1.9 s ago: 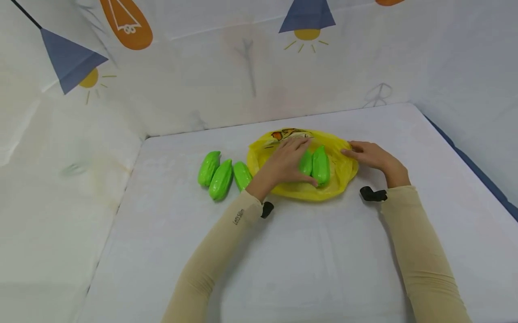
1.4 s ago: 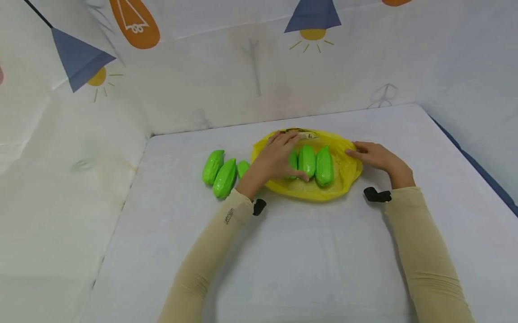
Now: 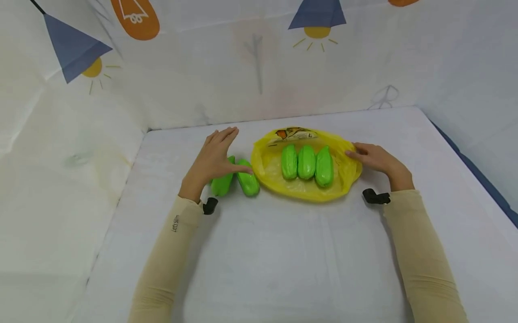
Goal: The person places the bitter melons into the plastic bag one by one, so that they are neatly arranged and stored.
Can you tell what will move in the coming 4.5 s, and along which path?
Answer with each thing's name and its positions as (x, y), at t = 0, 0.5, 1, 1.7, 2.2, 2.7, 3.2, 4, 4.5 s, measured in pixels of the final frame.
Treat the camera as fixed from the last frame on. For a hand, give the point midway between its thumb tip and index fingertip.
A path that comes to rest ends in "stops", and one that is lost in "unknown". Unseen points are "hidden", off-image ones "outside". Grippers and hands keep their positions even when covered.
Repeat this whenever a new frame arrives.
green bitter melon: (212, 165) (212, 165) (212, 165) (211, 164) (211, 164) (210, 167) (206, 168) (208, 160) (225, 164)
left hand: (244, 150) (222, 161) (214, 168) (211, 175) (208, 171) (209, 172) (204, 170) (206, 163) (224, 166)

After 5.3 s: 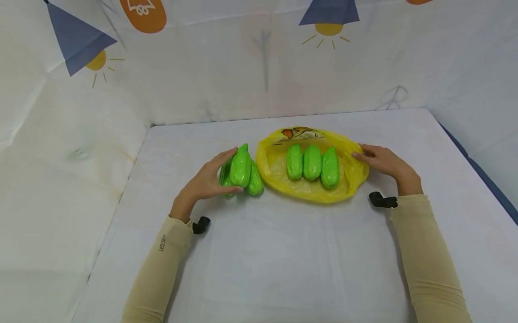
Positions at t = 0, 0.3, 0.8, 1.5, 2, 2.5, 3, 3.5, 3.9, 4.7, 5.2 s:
green bitter melon: (238, 166) (240, 167) (242, 166) (263, 156) (268, 153) (281, 153) (289, 157) (295, 155) (294, 153) (286, 153) (285, 153)

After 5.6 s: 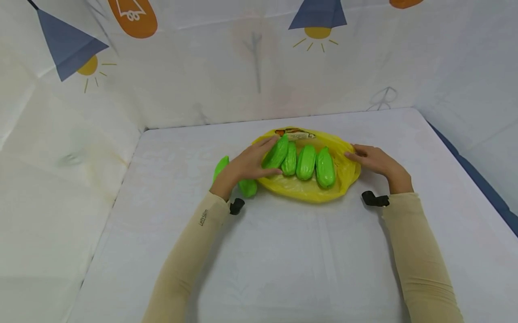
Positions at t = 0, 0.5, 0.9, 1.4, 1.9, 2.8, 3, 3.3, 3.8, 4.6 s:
green bitter melon: (222, 175) (222, 175) (222, 175) (222, 175) (222, 175) (220, 177) (219, 177) (218, 175) (209, 166) (206, 169)
left hand: (281, 154) (262, 155) (251, 155) (236, 157) (228, 165) (227, 175) (226, 177) (222, 175) (212, 167) (208, 169)

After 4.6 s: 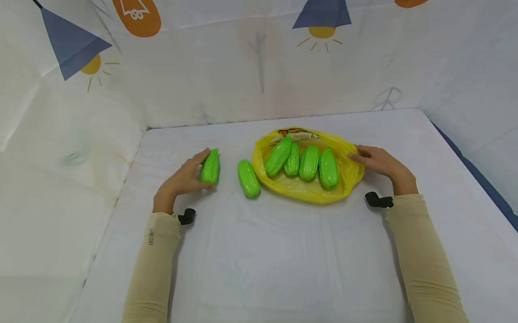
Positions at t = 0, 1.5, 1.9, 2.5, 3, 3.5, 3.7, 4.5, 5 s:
green bitter melon: (210, 168) (223, 166) (229, 167) (234, 163) (248, 160) (262, 156) (269, 155) (310, 157) (309, 154)
left hand: (211, 169) (224, 168) (230, 168) (236, 166) unknown

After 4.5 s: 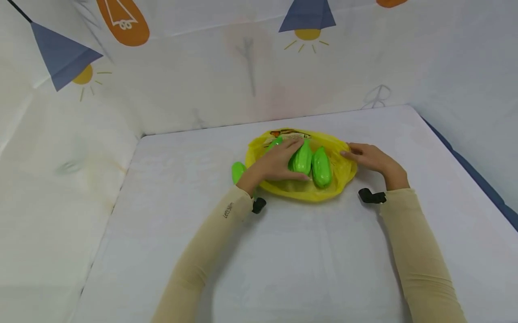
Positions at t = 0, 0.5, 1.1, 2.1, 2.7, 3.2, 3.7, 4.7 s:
left hand: (309, 158) (305, 153) (303, 153) (304, 151) (299, 152) (284, 153) unknown

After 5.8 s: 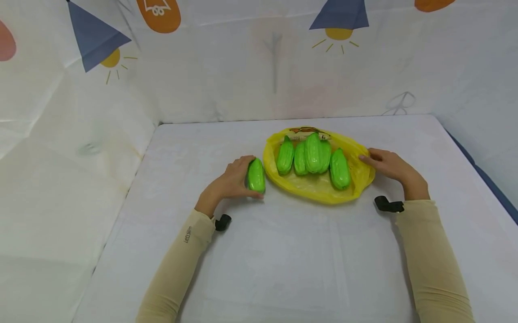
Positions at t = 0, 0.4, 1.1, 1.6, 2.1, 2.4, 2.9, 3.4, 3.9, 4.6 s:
green bitter melon: (257, 177) (249, 177) (239, 176) (241, 173) (246, 167) (255, 161) (274, 146) (304, 144) (329, 147) (335, 155)
left hand: (259, 176) (252, 177) (239, 178) (239, 174) (245, 168) (254, 162) (270, 148) (301, 145) (329, 147) (338, 157)

